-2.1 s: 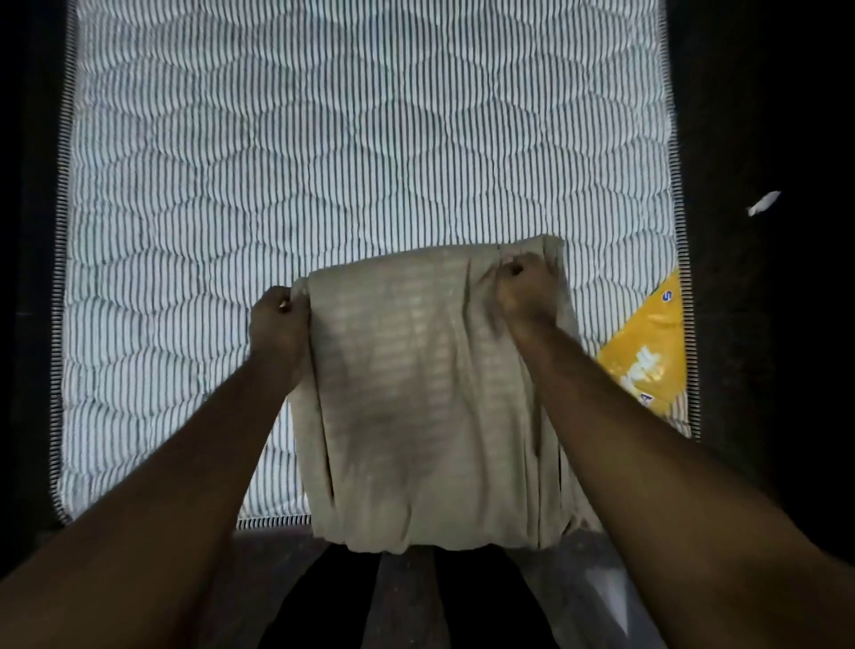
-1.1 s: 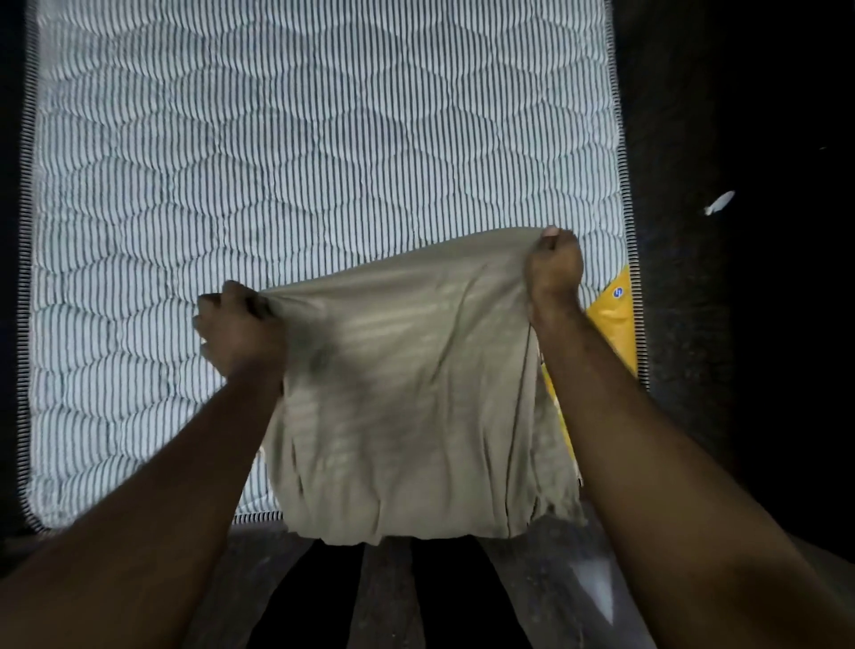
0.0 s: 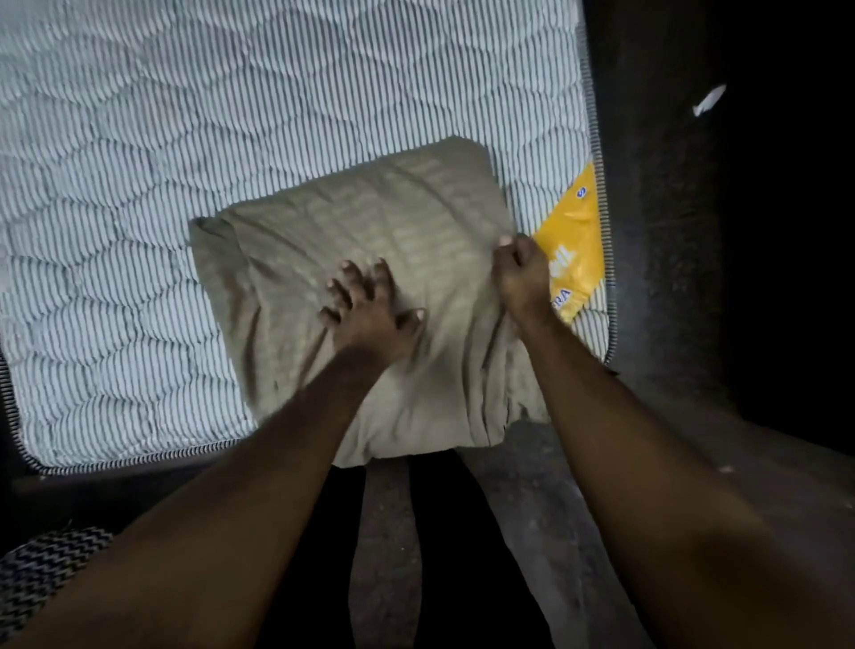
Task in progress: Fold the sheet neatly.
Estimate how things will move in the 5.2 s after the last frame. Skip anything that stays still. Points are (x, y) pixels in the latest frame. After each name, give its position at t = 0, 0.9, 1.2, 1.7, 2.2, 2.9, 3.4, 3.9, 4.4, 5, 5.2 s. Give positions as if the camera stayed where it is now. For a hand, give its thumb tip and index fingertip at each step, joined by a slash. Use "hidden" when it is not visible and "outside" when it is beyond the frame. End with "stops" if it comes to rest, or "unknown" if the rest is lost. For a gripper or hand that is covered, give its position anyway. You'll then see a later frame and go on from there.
beige striped sheet: (381, 294) (423, 318) (421, 323) (438, 343) (408, 380) (384, 461) (377, 459) (356, 516) (377, 502) (363, 476) (348, 510)
left hand: (421, 312)/(378, 263) (517, 396)/(522, 380) (545, 388)/(535, 386) (523, 504)/(531, 469) (473, 515)/(492, 469) (477, 557)/(504, 519) (471, 607)/(507, 543) (395, 606)/(417, 558) (392, 593)/(404, 546) (344, 609)/(344, 591) (283, 590)/(331, 614)
right hand: (505, 241)/(504, 262) (520, 395)/(514, 405) (502, 441)/(508, 421) (547, 462)/(534, 471) (537, 482)/(557, 454) (543, 565)/(537, 562) (536, 545)/(525, 521) (578, 592)/(607, 587) (617, 611)/(619, 617) (470, 588)/(480, 518) (461, 618)/(474, 567)

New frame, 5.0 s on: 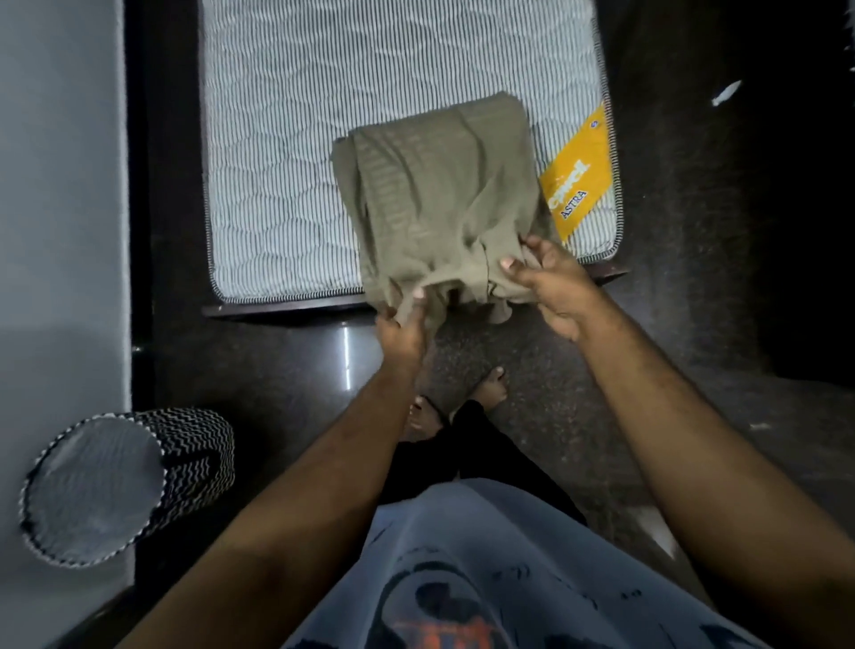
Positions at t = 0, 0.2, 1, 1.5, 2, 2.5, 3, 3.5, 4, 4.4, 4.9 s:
beige striped sheet: (444, 201) (435, 216) (427, 221) (424, 227) (423, 227) (431, 225) (437, 239) (438, 232) (437, 235) (439, 229) (440, 229)
left hand: (426, 287)/(422, 314) (386, 309)/(414, 322) (375, 333)/(383, 333) (298, 304)/(314, 311) (370, 281)/(357, 282) (338, 283)/(342, 292) (380, 337)/(365, 343) (385, 351)/(371, 345) (370, 355)/(369, 350) (356, 336)/(359, 336) (352, 334)/(356, 336)
right hand: (499, 268)/(507, 248) (493, 263)/(502, 241) (521, 247)/(510, 238) (546, 248)/(540, 245) (508, 265)/(507, 259) (554, 286)/(558, 264) (553, 323)/(557, 320) (528, 306)/(534, 301) (547, 305)/(548, 306) (567, 269)/(564, 273) (552, 254)/(552, 260)

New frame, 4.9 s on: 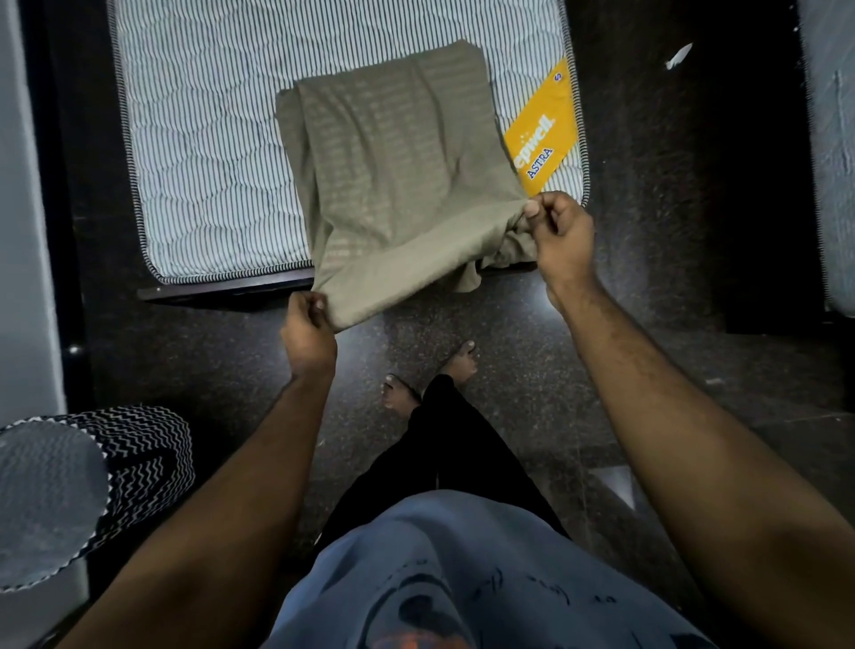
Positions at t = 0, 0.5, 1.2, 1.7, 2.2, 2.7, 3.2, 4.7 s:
beige striped sheet: (403, 181) (402, 184) (402, 181) (400, 165) (393, 165) (364, 134) (269, 19) outside
left hand: (312, 304)/(317, 307) (314, 311)/(319, 312) (367, 336)/(347, 338) (356, 233)/(343, 234) (359, 183)/(328, 206) (186, 72)/(245, 126) (90, 26)/outside outside
right hand: (526, 204)/(526, 211) (539, 230)/(546, 218) (525, 301)/(516, 303) (470, 215)/(472, 207) (430, 162)/(468, 160) outside outside outside

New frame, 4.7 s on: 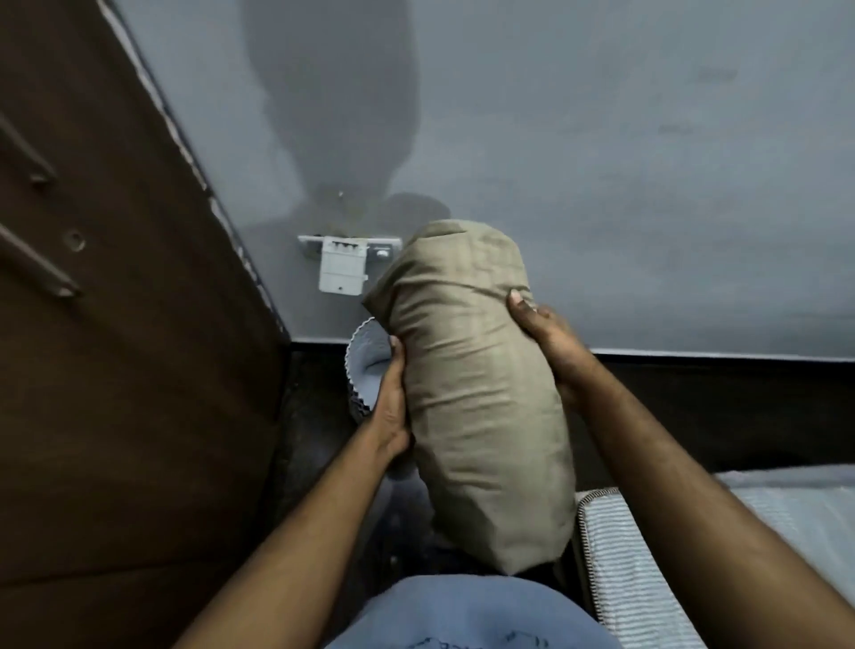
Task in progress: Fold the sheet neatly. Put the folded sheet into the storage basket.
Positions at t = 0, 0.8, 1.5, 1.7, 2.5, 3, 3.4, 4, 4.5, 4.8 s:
beige striped sheet: (478, 395) (421, 362) (412, 376) (402, 380) (390, 364) (388, 346) (402, 336) hidden hidden hidden
left hand: (400, 341)/(447, 351) (393, 328)/(378, 337) (391, 360)/(372, 354) (385, 370)/(361, 362) (393, 382)/(384, 381) (386, 347)/(372, 340) (368, 313)/(350, 298) (171, 565)/(89, 569) unknown
right hand: (509, 300)/(491, 314) (436, 322)/(437, 323) (431, 349)/(431, 347) (424, 357)/(424, 350) (420, 366)/(416, 365) (400, 333)/(396, 331) (381, 299)/(376, 296) (163, 535)/(143, 506) unknown

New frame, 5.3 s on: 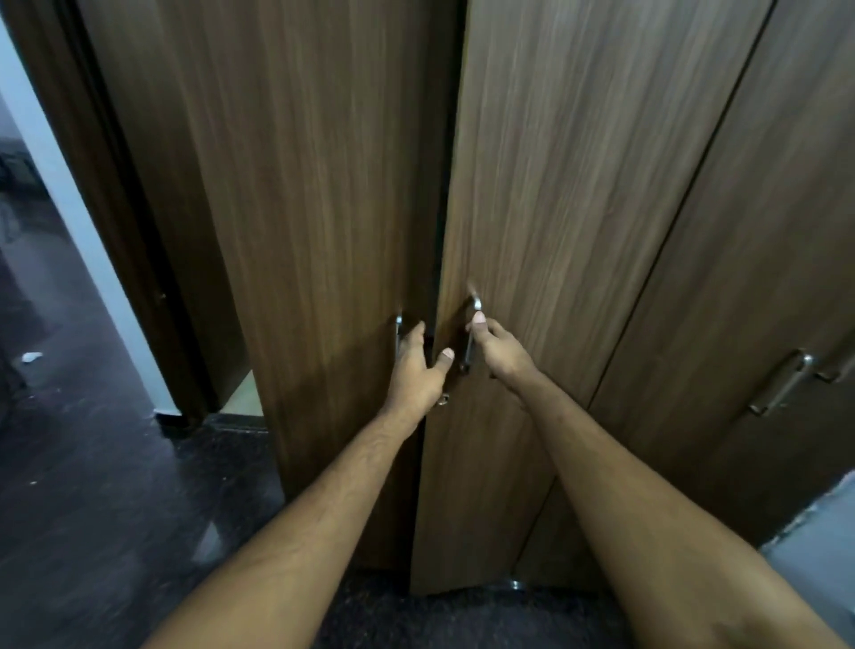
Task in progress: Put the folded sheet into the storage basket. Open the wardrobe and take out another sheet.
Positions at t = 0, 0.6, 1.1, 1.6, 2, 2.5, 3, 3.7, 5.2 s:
plain khaki sheet: hidden (439, 272) (439, 272) (439, 272) (439, 272) (439, 272) (439, 272) (439, 272) (391, 275)
right wooden wardrobe door: (561, 254) (720, 329) (731, 344) (693, 430) stops
left wooden wardrobe door: (327, 254) (327, 254) (327, 254) (327, 254) (327, 254) (334, 222) (284, 257) (109, 267) (126, 303)
left hand: (448, 348)/(420, 320) (688, 446)/(677, 489) (670, 414)/(726, 450) (608, 422)/(609, 398) (450, 342)/(428, 308) (433, 348)/(427, 307) (349, 415)/(345, 371) (166, 459)/(102, 423) (353, 310)/(349, 336)
right hand: (479, 311)/(465, 327) (732, 426)/(694, 433) (810, 460)/(789, 443) (640, 436)/(649, 389) (476, 343)/(490, 319) (430, 220)/(422, 216) (342, 312)/(331, 278) (74, 402)/(50, 328) (396, 320)/(402, 328)

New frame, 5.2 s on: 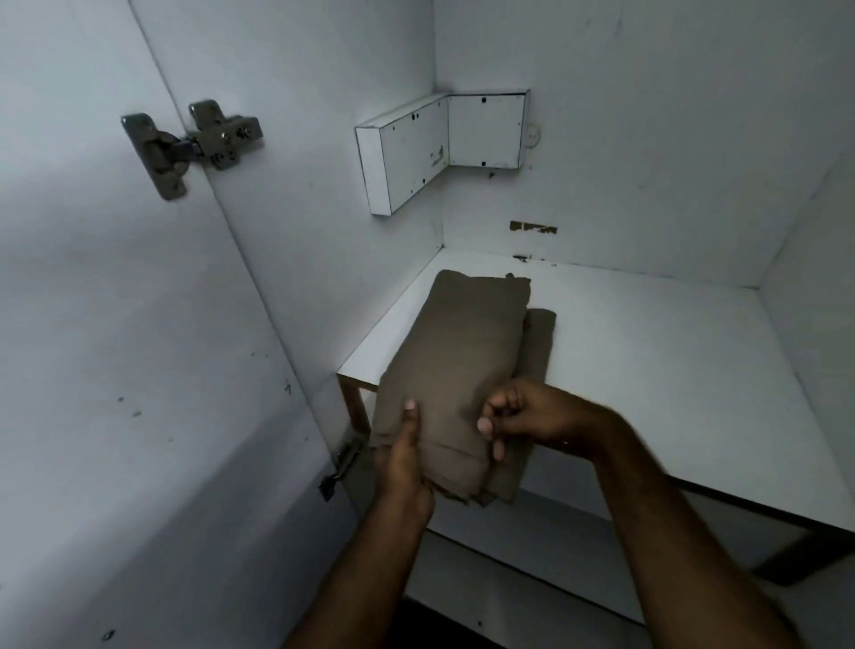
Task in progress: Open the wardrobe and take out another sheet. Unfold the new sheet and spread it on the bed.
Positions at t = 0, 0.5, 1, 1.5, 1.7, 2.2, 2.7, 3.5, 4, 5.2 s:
plain khaki sheet: (461, 375) outside outside hidden hidden hidden hidden hidden hidden hidden
left hand: (414, 392)/(416, 410) (382, 582)/(430, 571) outside unknown
right hand: (476, 423)/(488, 434) (476, 535)/(519, 495) outside unknown

